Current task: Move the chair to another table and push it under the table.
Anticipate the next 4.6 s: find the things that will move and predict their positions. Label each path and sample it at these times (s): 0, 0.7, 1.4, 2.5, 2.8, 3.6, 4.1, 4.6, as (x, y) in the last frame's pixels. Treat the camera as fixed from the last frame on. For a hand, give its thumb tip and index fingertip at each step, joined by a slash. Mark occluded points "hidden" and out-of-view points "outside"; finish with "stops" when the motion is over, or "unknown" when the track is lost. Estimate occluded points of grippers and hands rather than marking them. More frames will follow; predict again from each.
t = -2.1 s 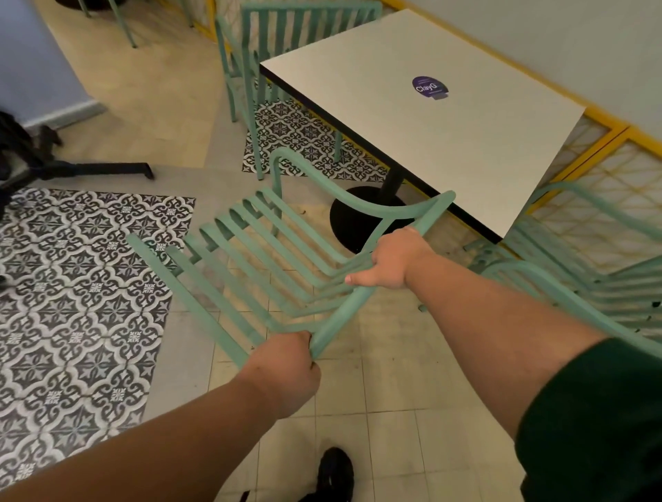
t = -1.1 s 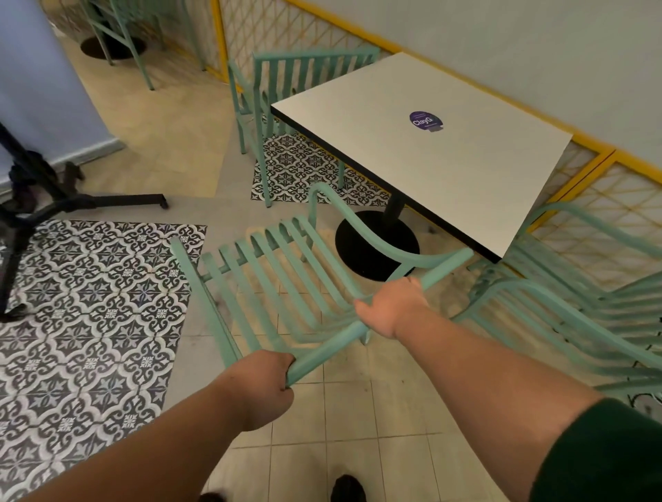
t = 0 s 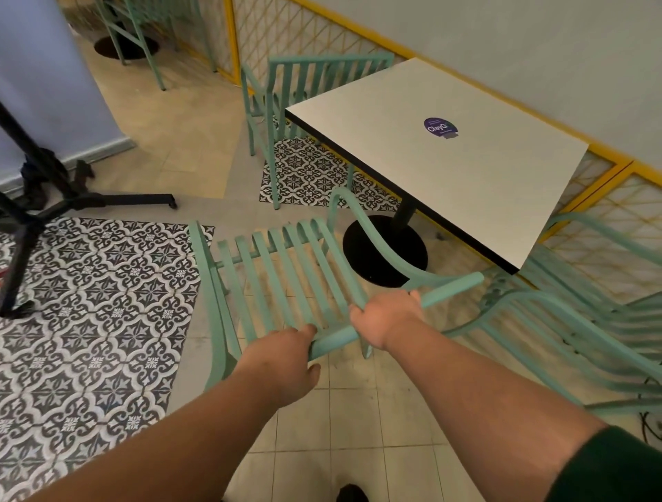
mint green slatted armchair: (300, 298) (305, 294) (301, 296) (290, 285) (286, 282) (280, 283) (293, 282) (294, 288)
left hand: (318, 361)/(313, 341) (309, 349)/(311, 349) (293, 354)/(292, 353) (239, 340)/(233, 335) (234, 332)/(225, 326) (279, 310)/(264, 296) (288, 303)/(260, 327) (279, 309)/(248, 329)
right hand: (355, 302)/(378, 326) (366, 321)/(411, 318) (353, 328)/(402, 325) (302, 333)/(361, 350) (294, 328)/(351, 348) (330, 322)/(339, 307) (341, 324)/(380, 340) (333, 336)/(373, 354)

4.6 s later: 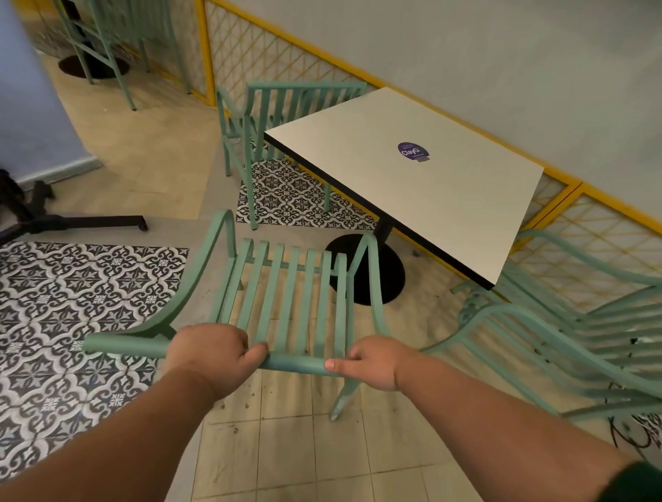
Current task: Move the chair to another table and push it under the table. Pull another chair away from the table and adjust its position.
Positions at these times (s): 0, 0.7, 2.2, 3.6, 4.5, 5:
mint green slatted armchair: (281, 313) (280, 319) (274, 320) (257, 327) (251, 313) (251, 313)
left hand: (266, 336)/(233, 358) (222, 325)/(189, 335) (201, 329)/(199, 294) (162, 318)/(138, 307) (54, 297)/(33, 246) outside
right hand: (323, 362)/(364, 378) (274, 372)/(315, 401) (266, 386)/(294, 406) (221, 390)/(219, 407) (140, 346)/(196, 311) (75, 285)/(154, 268)

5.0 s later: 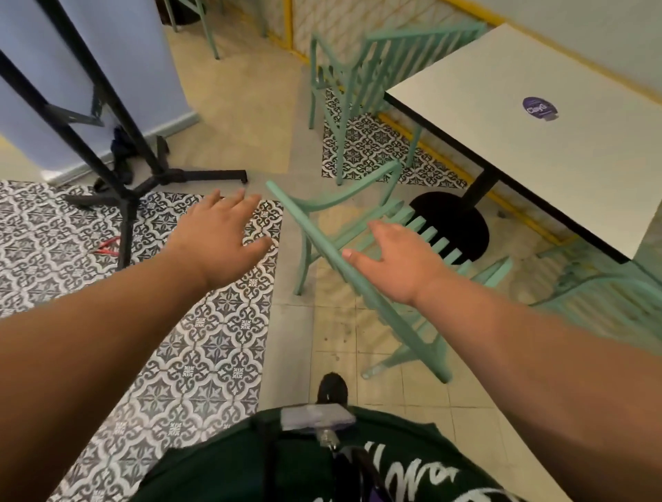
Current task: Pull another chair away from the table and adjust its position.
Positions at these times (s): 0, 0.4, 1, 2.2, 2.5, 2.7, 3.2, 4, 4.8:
mint green slatted armchair: (378, 78) (378, 78) (378, 78) (378, 78) (378, 78) (378, 78) (378, 78) (379, 80) (363, 77)
left hand: (271, 233)/(257, 187) (239, 177)/(225, 137) (179, 71)/(182, 36) outside outside outside (349, 21)/(358, 10) (364, 64)/(366, 65) (326, 52)/(326, 43)
right hand: (344, 251)/(372, 237) (318, 190)/(340, 168) (249, 89)/(285, 83) (300, 1)/(332, 6) outside/(373, 5) outside/(389, 3) (373, 16)/(391, 20) (389, 25)/(390, 45) (355, 20)/(362, 37)

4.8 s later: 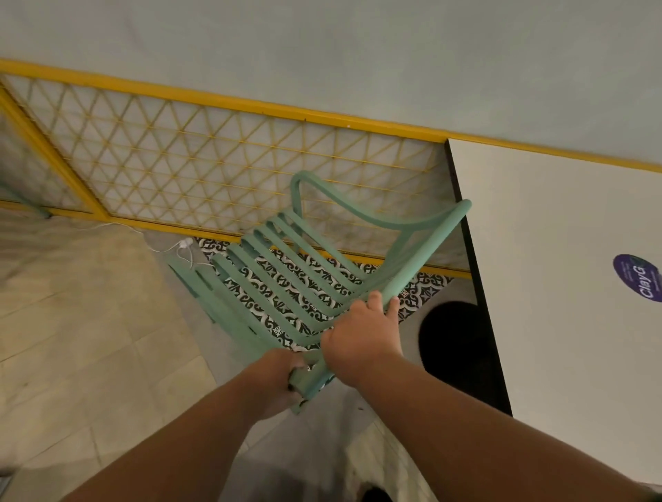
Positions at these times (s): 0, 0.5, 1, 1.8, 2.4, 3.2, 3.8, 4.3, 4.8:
left hand: (291, 391)/(291, 390) (255, 378)/(282, 359) (354, 339)/(337, 317) (344, 336)/(340, 330) (339, 340)/(339, 333) (293, 357)/(296, 353) (356, 323)/(351, 317) (356, 317)/(350, 321) (336, 340)/(328, 340)
right hand: (332, 323)/(348, 325) (312, 325)/(327, 330) (362, 282)/(365, 278) (371, 257)/(406, 278) (380, 262)/(407, 280) (366, 286)/(392, 309) (359, 281)/(393, 306) (354, 325)/(387, 313) (331, 348)/(378, 339)

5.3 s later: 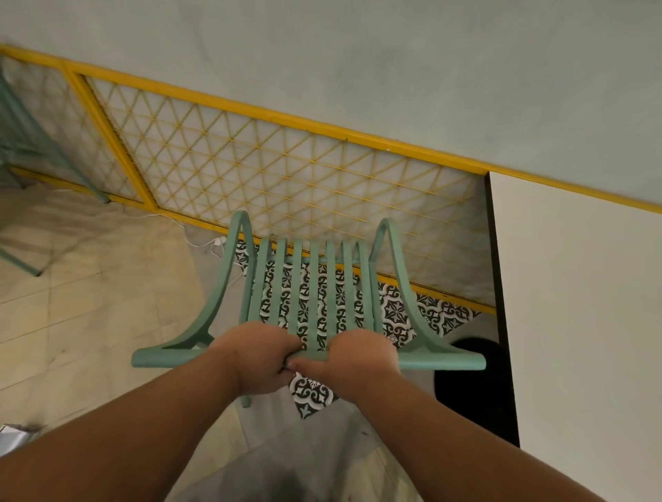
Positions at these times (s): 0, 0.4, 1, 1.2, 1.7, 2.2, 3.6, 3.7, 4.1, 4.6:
mint green slatted armchair: (312, 311) (304, 305) (295, 312) (294, 313) (291, 320) (281, 317) (290, 315) (289, 316) (289, 313) (277, 309)
left hand: (294, 361)/(285, 360) (282, 357)/(270, 351) (284, 340)/(228, 364) (288, 352)/(226, 367) (266, 359)/(210, 360) (229, 337)/(195, 326) (210, 309)/(165, 286) (210, 310)/(167, 286) (205, 305)/(171, 282) (192, 281)/(172, 257)
right hand: (288, 365)/(345, 373) (274, 357)/(329, 367) (344, 376)/(377, 372) (342, 360)/(383, 372) (318, 377)/(361, 394) (273, 374)/(314, 403) (275, 376)/(275, 369) (276, 376)/(276, 372) (270, 369)/(270, 366) (234, 354)/(237, 363)

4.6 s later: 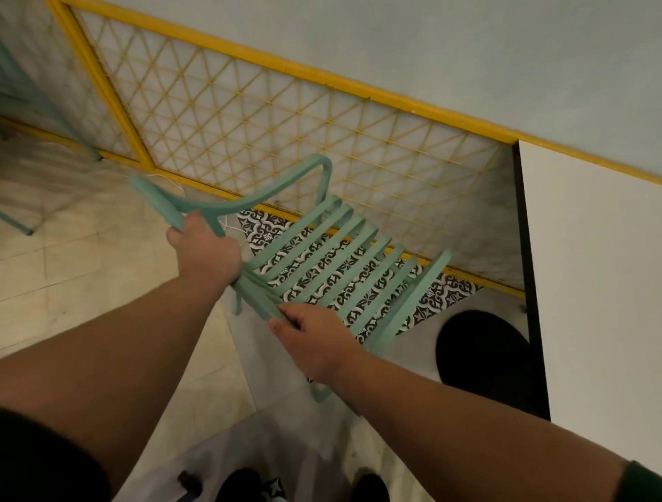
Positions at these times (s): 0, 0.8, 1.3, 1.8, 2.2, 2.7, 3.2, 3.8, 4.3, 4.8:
mint green slatted armchair: (310, 274) (299, 265) (295, 262) (297, 271) (301, 279) (307, 278) (319, 278) (320, 265) (315, 257) (310, 249)
left hand: (219, 241)/(195, 215) (210, 209)/(196, 184) (211, 193)/(201, 164) (261, 272)/(219, 237) (252, 278)/(235, 250) (249, 277)/(242, 243) (252, 264)/(256, 232) (241, 239)/(254, 216) (234, 219)/(246, 200) (231, 207)/(244, 187)
right hand: (272, 318)/(273, 327) (240, 291)/(241, 310) (221, 269)/(220, 291) (272, 295)/(273, 299) (308, 344)/(330, 361) (305, 362)/(328, 351) (292, 357)/(321, 353) (269, 337)/(301, 339) (257, 315)/(284, 318) (255, 304)/(280, 311)

